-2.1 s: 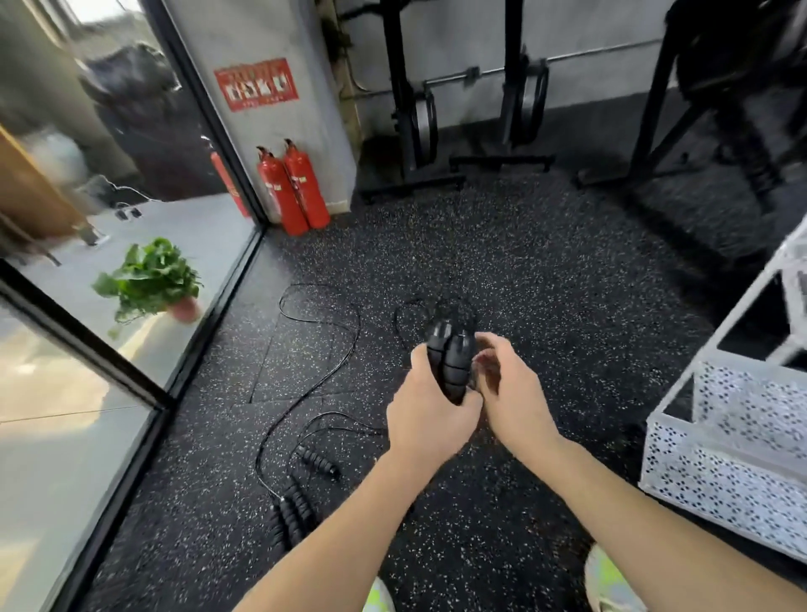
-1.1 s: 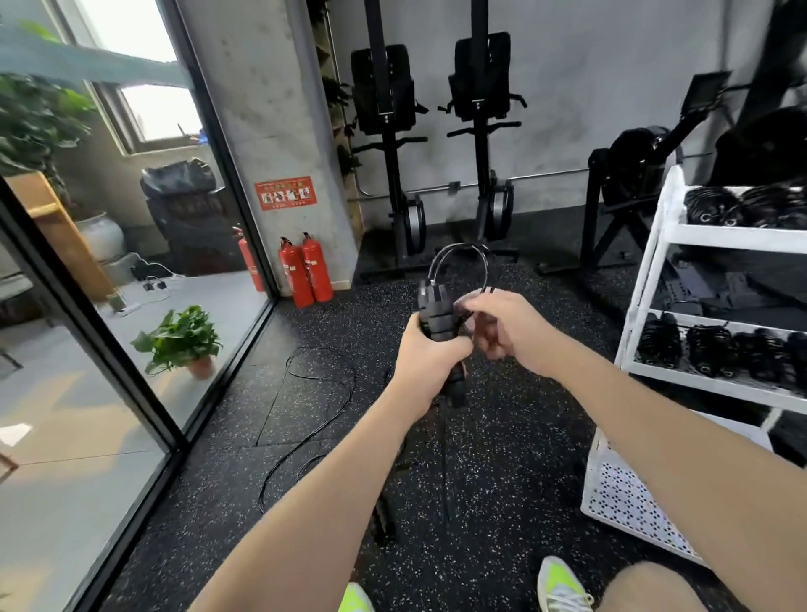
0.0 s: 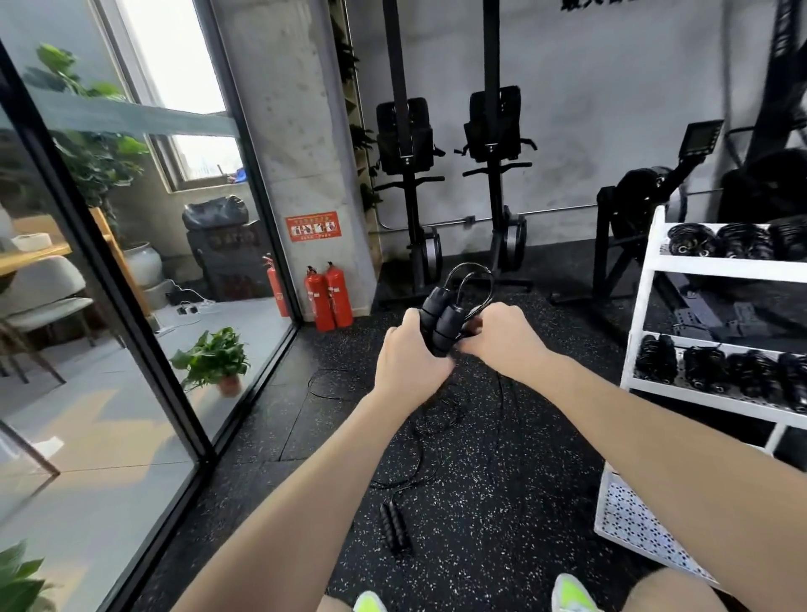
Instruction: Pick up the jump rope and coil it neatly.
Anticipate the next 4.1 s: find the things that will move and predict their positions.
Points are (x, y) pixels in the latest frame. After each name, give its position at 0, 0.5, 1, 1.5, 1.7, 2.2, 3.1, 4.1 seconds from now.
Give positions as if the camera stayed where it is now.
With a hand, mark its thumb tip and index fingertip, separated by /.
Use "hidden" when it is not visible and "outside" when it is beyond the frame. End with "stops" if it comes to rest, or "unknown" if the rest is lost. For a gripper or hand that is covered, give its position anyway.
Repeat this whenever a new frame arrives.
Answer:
black jump rope: (440, 328) (418, 330) (418, 346) (438, 361) (446, 367) (450, 369) (445, 386) (432, 368)
left hand: (447, 355)/(426, 336) (443, 349)/(426, 338) (443, 359)/(424, 346) (463, 373)/(453, 355) (471, 380)/(455, 362) (459, 389)/(434, 371) (468, 384)/(493, 373) (456, 357)/(446, 349)
right hand: (459, 344)/(472, 346) (450, 356)/(472, 362) (468, 386)/(475, 382) (455, 392)/(454, 359) (461, 436)/(449, 377) (466, 351)/(466, 334) (458, 347)/(465, 346) (449, 361)/(448, 377)

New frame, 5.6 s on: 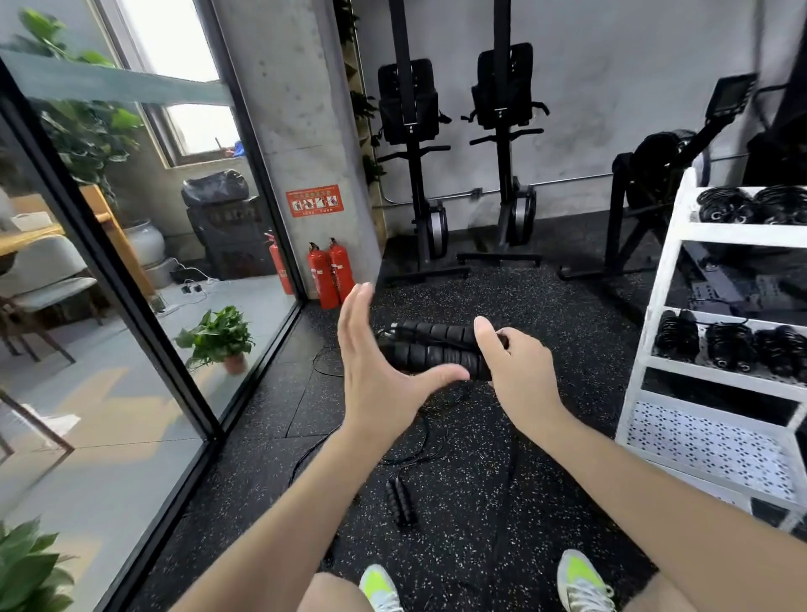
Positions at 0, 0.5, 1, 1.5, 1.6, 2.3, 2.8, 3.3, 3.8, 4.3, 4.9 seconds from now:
black jump rope: (438, 351) (458, 354) (444, 320) (452, 361) (455, 364) (468, 316) (459, 351) (483, 371) (473, 327) (465, 342) (475, 384)
left hand: (464, 361)/(369, 282) (440, 368)/(436, 340) (423, 339)/(414, 316) (420, 366)/(429, 340) (411, 375)/(424, 348) (443, 332)/(439, 305) (436, 342)/(436, 341) (444, 359)/(454, 350) (450, 351)/(444, 307) (424, 359)/(441, 314) (438, 381)/(467, 351)
right hand: (483, 317)/(488, 364) (507, 320)/(484, 351) (465, 365)/(466, 356) (457, 372)/(474, 346) (465, 360)/(480, 342) (466, 350)/(456, 371) (461, 357)/(472, 348) (490, 340)/(491, 341) (472, 371)/(460, 378) (460, 376)/(466, 384) (483, 364)/(490, 353)

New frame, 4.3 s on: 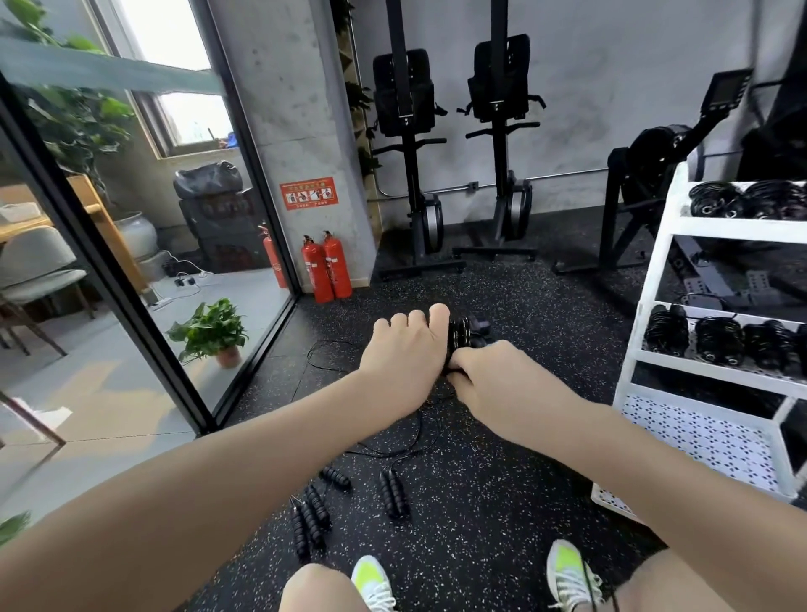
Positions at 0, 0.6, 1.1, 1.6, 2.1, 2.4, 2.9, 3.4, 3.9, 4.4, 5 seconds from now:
black jump rope: (455, 334) (464, 376) (470, 364) (460, 325) (447, 350) (470, 374) (471, 339) (456, 335) (455, 360) (483, 377) (487, 335)
left hand: (414, 351)/(431, 307) (427, 374)/(457, 343) (442, 372)/(458, 332) (426, 345)/(432, 310) (407, 364)/(419, 346) (427, 350)/(441, 343) (433, 358)/(445, 313) (413, 348)/(427, 323) (421, 370)/(439, 347) (447, 385)/(459, 347) (449, 366)/(458, 319)
right hand: (449, 369)/(455, 377) (472, 357)/(479, 346) (482, 344)/(483, 355) (442, 395)/(440, 396) (445, 365)/(457, 355) (468, 344)/(465, 335) (468, 369)/(462, 388) (447, 382)/(450, 396) (453, 369)/(464, 356) (484, 340)/(477, 342) (457, 396)/(456, 396)

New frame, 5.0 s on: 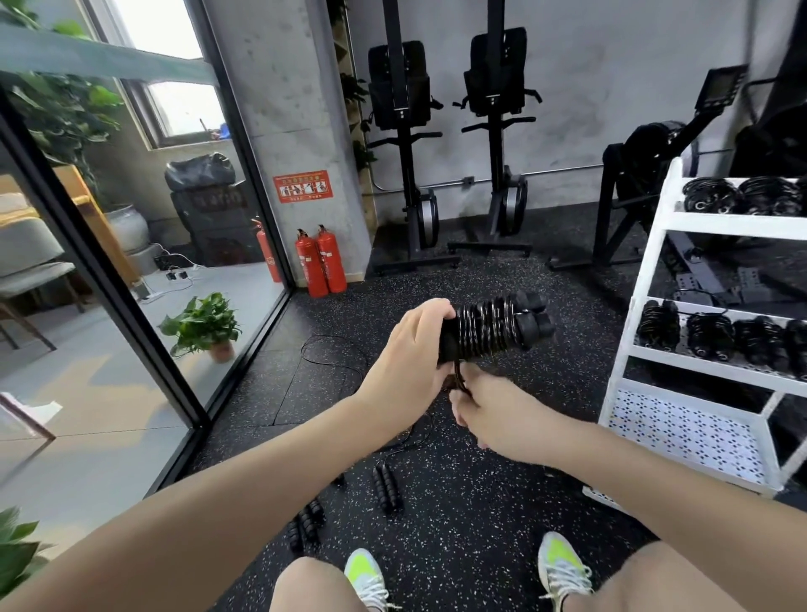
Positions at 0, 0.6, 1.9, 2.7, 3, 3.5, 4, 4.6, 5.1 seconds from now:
black jump rope: (479, 329) (475, 372) (440, 303) (427, 305) (426, 339) (421, 328) (423, 335) (410, 336) (422, 335)
left hand: (441, 360)/(450, 313) (436, 366)/(451, 330) (434, 301)/(453, 320) (416, 307)/(449, 324) (418, 339)/(438, 347) (434, 334)/(429, 342) (438, 339)/(436, 344) (427, 335)/(422, 343) (417, 334)/(419, 336)
right hand: (449, 390)/(448, 390) (447, 349)/(455, 340) (454, 319)/(445, 345) (431, 344)/(421, 315) (439, 353)/(432, 341) (432, 351)/(427, 343) (445, 344)/(435, 338) (429, 362)/(430, 348) (441, 361)/(432, 340)

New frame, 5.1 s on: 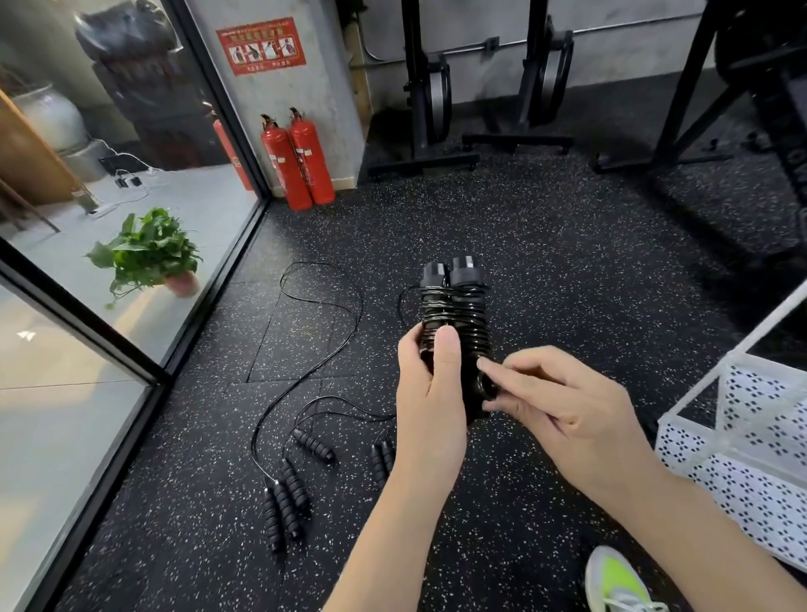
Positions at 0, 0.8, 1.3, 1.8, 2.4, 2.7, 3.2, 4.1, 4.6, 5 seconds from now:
black jump rope: (458, 332) (457, 338) (474, 346) (478, 347) (475, 345) (493, 354) (493, 351) (488, 355) (471, 357) (479, 356)
left hand: (448, 329)/(448, 325) (466, 337)/(446, 342) (472, 346)/(461, 347) (491, 391)/(466, 342) (488, 394)/(459, 344) (500, 405)/(484, 349) (509, 403)/(481, 341) (520, 437)/(509, 345) (507, 432)/(487, 348) (508, 432)/(496, 346)
right hand: (503, 396)/(485, 354) (476, 391)/(466, 367) (485, 383)/(489, 368) (491, 380)/(489, 357) (491, 379)/(479, 358) (503, 381)/(507, 382) (505, 388)/(508, 379) (497, 396)/(509, 390) (490, 406)/(483, 384) (501, 394)/(497, 384)

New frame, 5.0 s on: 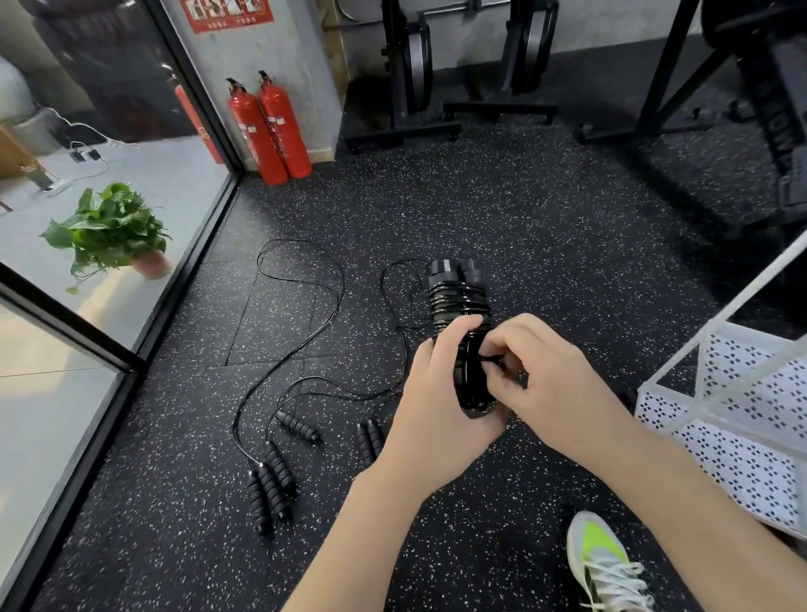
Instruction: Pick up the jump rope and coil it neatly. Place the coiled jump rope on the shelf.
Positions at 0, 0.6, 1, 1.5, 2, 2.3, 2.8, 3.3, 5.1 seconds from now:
black jump rope: (464, 331) (450, 394) (444, 383) (445, 416) (462, 437) (472, 437) (488, 448) (529, 389) outside
left hand: (494, 408)/(482, 320) (423, 405)/(452, 359) (421, 393)/(445, 354) (426, 412)/(459, 384) (445, 423)/(471, 397) (450, 429)/(479, 403) (469, 437)/(493, 414) (487, 388)/(523, 338) outside
right hand: (487, 370)/(484, 359) (483, 415)/(475, 408) (482, 403)/(473, 394) (475, 438)/(459, 434) (483, 426)/(448, 426) (496, 433)/(465, 435) (520, 446)/(529, 440) (558, 363)/(543, 371) outside

